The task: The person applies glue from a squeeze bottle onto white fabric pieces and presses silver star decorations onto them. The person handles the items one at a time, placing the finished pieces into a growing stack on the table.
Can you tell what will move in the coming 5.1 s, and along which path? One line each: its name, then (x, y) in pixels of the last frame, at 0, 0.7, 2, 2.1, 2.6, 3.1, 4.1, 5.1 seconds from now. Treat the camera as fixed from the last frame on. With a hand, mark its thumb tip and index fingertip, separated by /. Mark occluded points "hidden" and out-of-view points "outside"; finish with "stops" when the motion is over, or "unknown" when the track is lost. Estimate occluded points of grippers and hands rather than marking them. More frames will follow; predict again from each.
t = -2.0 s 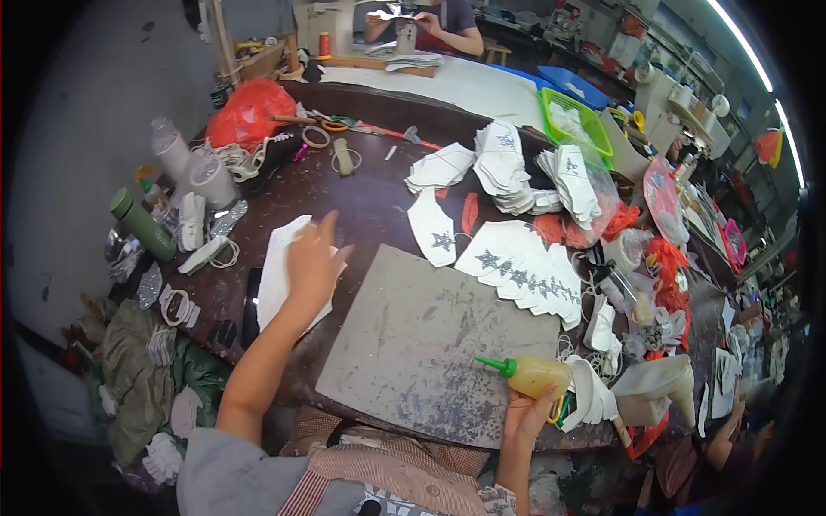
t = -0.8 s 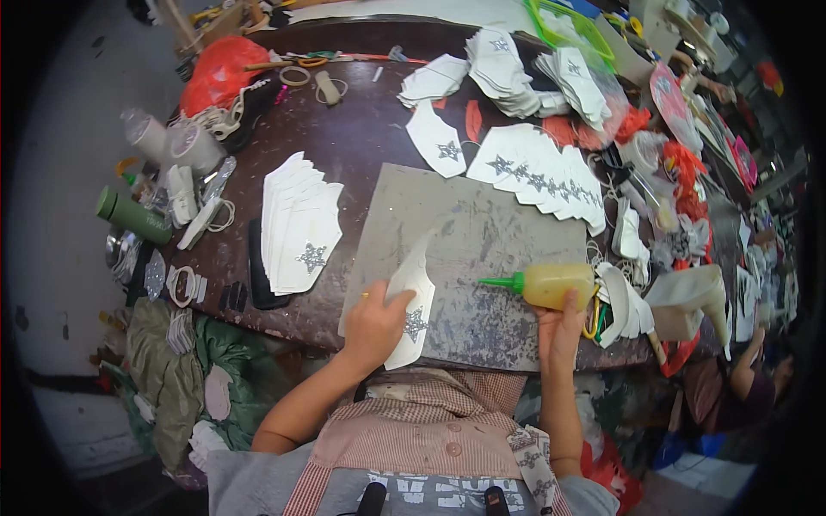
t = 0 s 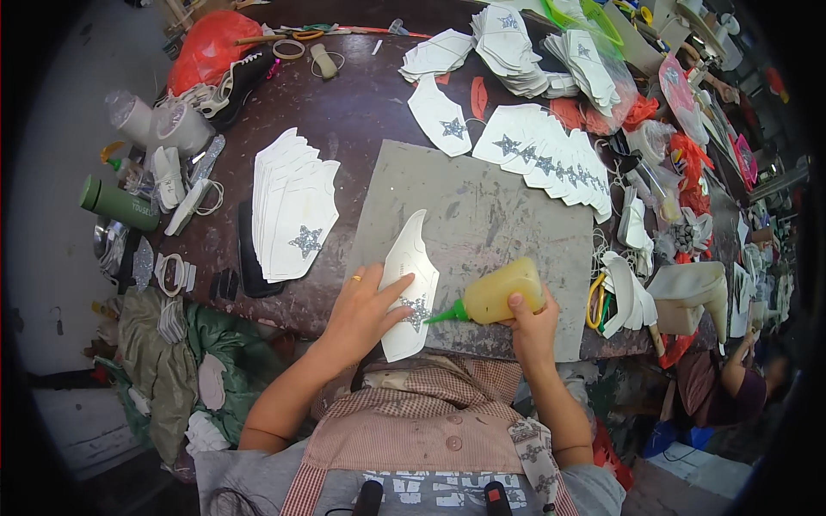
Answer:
yellow glue squeeze bottle with green nozzle: (499, 293) (517, 297) (567, 268) (566, 266) (566, 265) (554, 272) (504, 286) (505, 305)
white fabric piece with silver star: (409, 288) (391, 286) (431, 112) stops
white fabric piece with silver star: (305, 221) (305, 221) (305, 221) (305, 221) (303, 212) (411, 274) (410, 276) (383, 273)
left hand: (406, 314)/(409, 277) (389, 299)/(386, 295) (415, 120)/(398, 90) (415, 123)/(388, 81) (305, 236)/(277, 214) (400, 283)/(389, 243) (410, 304)/(406, 269) (392, 295)/(386, 285)
right hand: (513, 291)/(513, 278) (533, 296)/(530, 284) (584, 274)/(583, 262) (585, 273)/(582, 259) (586, 270)/(581, 256) (575, 278)/(570, 261) (519, 285)/(516, 275) (515, 307)/(518, 293)

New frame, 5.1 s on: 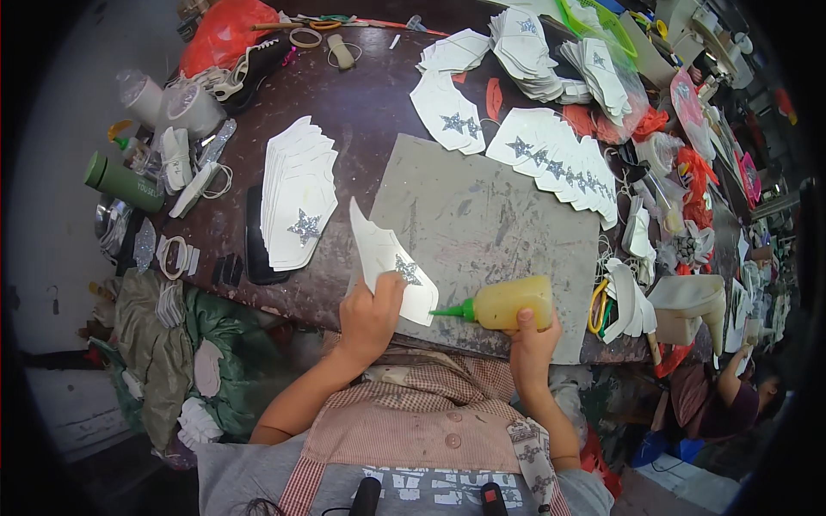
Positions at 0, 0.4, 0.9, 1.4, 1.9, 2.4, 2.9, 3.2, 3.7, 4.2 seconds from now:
yellow glue squeeze bottle with green nozzle: (510, 304) (559, 273) (561, 273) (565, 274) (573, 273) (544, 272) (527, 251) (513, 276) (533, 302) (502, 302)
white fabric piece with silver star: (391, 266) (406, 115) (427, 106) stops
white fabric piece with silver star: (305, 210) (305, 210) (305, 210) (305, 210) (311, 203) (426, 258) (424, 260) (424, 261) (374, 270) (383, 272)
left hand: (399, 288)/(393, 278) (404, 130)/(381, 84) (401, 112)/(375, 63) (321, 217)/(282, 191) (302, 228)/(278, 205) (420, 280)/(421, 248) (420, 297)/(420, 256) (419, 296)/(420, 259) (399, 289)/(393, 287) (398, 295)/(389, 301)
right hand: (520, 307)/(523, 293) (576, 280)/(571, 268) (581, 280)/(573, 266) (586, 280)/(577, 263) (596, 283)/(587, 263) (565, 273)/(557, 261) (542, 251)/(537, 245) (528, 276)/(526, 265) (553, 304)/(542, 292) (518, 302)/(517, 288)

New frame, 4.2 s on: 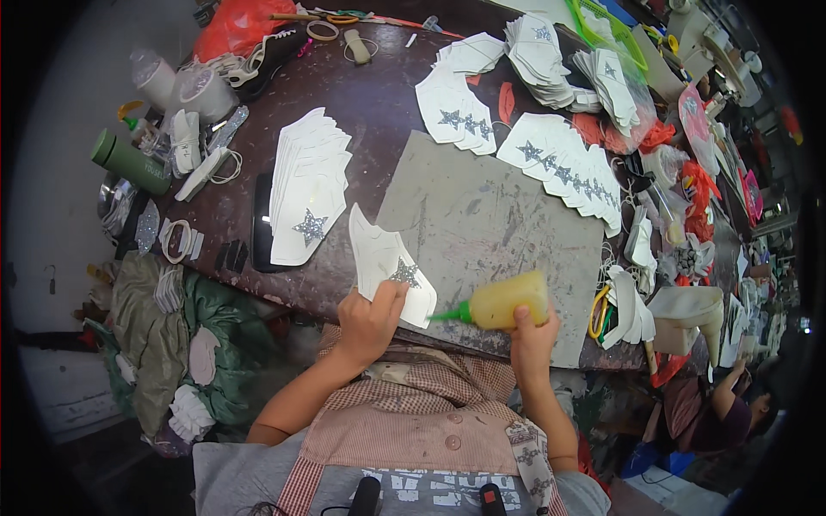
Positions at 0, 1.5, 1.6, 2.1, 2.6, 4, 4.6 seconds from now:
yellow glue squeeze bottle with green nozzle: (506, 302) (567, 274) (570, 276) (570, 276) (526, 248) (499, 307) (575, 277)
white fabric piece with silver star: (390, 266) (428, 95) stops
white fabric piece with silver star: (311, 209) (311, 209) (311, 209) (428, 248) (430, 253) (390, 254) (388, 121)
left hand: (403, 290)/(395, 296) (318, 222)/(283, 185) (321, 220)/(285, 185) (424, 265)/(424, 233) (421, 294)/(429, 252) (407, 286)/(401, 282) (382, 129)/(360, 90)
right hand: (521, 302)/(520, 289) (587, 282)/(585, 269) (591, 285)/(588, 269) (591, 285)/(585, 265) (544, 248)/(537, 242) (515, 307)/(519, 293) (594, 285)/(588, 266)

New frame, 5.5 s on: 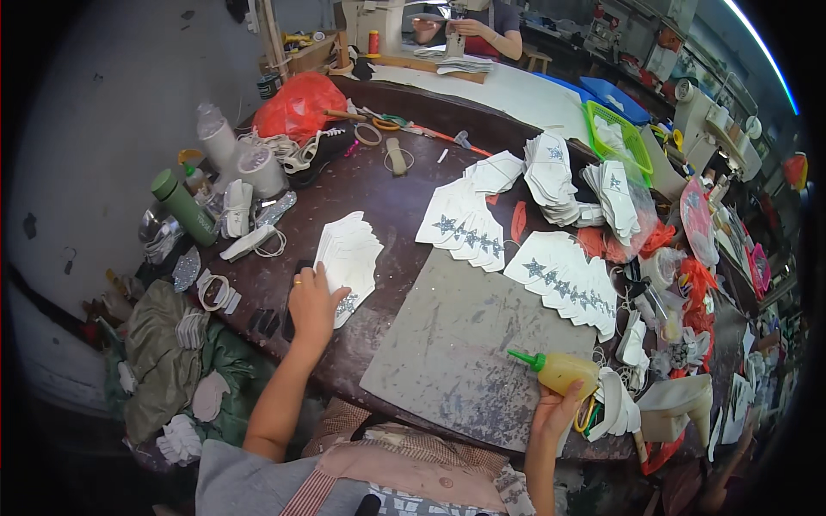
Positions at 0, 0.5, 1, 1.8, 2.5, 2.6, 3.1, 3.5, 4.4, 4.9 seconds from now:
yellow glue squeeze bottle with green nozzle: (564, 374) (570, 377) (527, 364) (506, 374) (511, 387) (508, 385) (497, 393) (564, 380) (556, 377) (563, 379)
white fabric piece with silver star: (352, 272) (377, 283) (439, 355) (437, 353) (400, 354) (400, 353) (394, 351) (434, 214) stops
left hand: (345, 293)/(319, 264) (356, 304)/(348, 283) (422, 376)/(434, 354) (422, 381)/(433, 354) (402, 373)/(399, 369) (402, 373)/(399, 370) (401, 374)/(395, 367) (425, 220)/(413, 174) (345, 287)/(323, 263) (349, 296)/(337, 282)
right hand: (582, 382)/(581, 365) (588, 386)/(584, 367) (543, 363)/(539, 354) (519, 371)/(520, 364) (525, 389)/(524, 379) (523, 386)/(522, 377) (504, 399)/(510, 388) (578, 388)/(576, 374) (575, 384)/(568, 370) (584, 388)/(578, 369)

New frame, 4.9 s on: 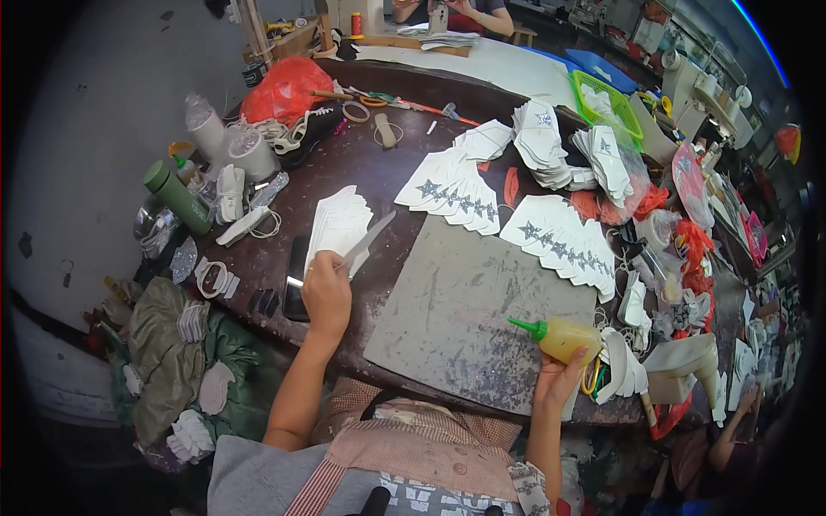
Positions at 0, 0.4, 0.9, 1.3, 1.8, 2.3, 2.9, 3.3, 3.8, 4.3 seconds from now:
yellow glue squeeze bottle with green nozzle: (567, 341) (546, 342) (516, 310) (504, 338) (512, 362) (501, 349) (535, 355) (555, 332) stops
white fabric piece with silver star: (359, 248) (430, 321) (427, 318) (429, 317) (408, 313) (404, 327) (381, 301) (414, 168) stops
white fabric piece with silver star: hidden (341, 253) (341, 253) (341, 253) (341, 253) (341, 253) (341, 253) (341, 253) (341, 253) (370, 258)
left hand: (347, 268)/(333, 254) (426, 336)/(430, 312) (425, 344)/(430, 315) (425, 345)/(431, 314) (420, 335)/(417, 321) (400, 344)/(406, 339) (382, 311)/(367, 278) (407, 167)/(411, 152) (343, 263)/(320, 235) (351, 273)/(340, 254)
right hand: (588, 348)/(581, 331) (568, 345)/(560, 332) (530, 309)/(528, 304) (518, 334)/(519, 326) (528, 363)/(525, 352) (513, 350)/(514, 342) (556, 357)/(546, 343) (574, 338)/(567, 323) (575, 338)/(567, 326) (582, 341)/(573, 324)

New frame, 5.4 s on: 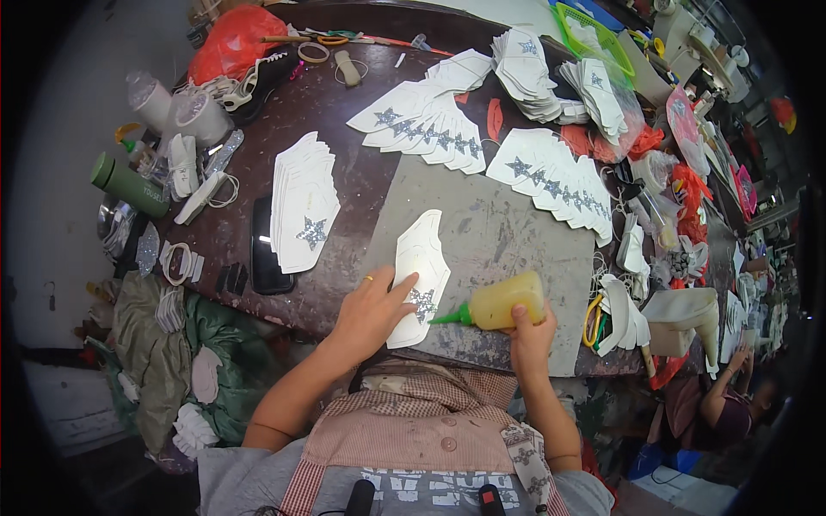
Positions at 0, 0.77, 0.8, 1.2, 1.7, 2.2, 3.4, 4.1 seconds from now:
yellow glue squeeze bottle with green nozzle: (503, 303) (516, 307) (514, 306) (504, 296) (506, 325) (554, 286) (566, 282) (507, 259)
white fabric piece with silver star: (419, 277) (376, 282) (387, 281) (385, 276) (375, 270) (390, 89) (386, 95) (386, 95)
white fabric piece with silver star: (308, 213) (308, 213) (308, 213) (308, 213) (308, 213) (308, 213) (297, 224) (422, 279)
left hand: (411, 312)/(414, 278) (403, 304)/(398, 295) (402, 305)/(397, 297) (402, 305)/(392, 294) (387, 292)/(371, 268) (379, 91)/(385, 74) (313, 223)/(296, 209) (402, 290)/(406, 266)
right hand: (519, 301)/(519, 291) (539, 309)/(532, 298) (534, 306)/(528, 296) (521, 297)/(519, 287) (530, 325)/(522, 308) (570, 292)/(571, 279) (587, 292)/(578, 273) (524, 256)/(519, 249)

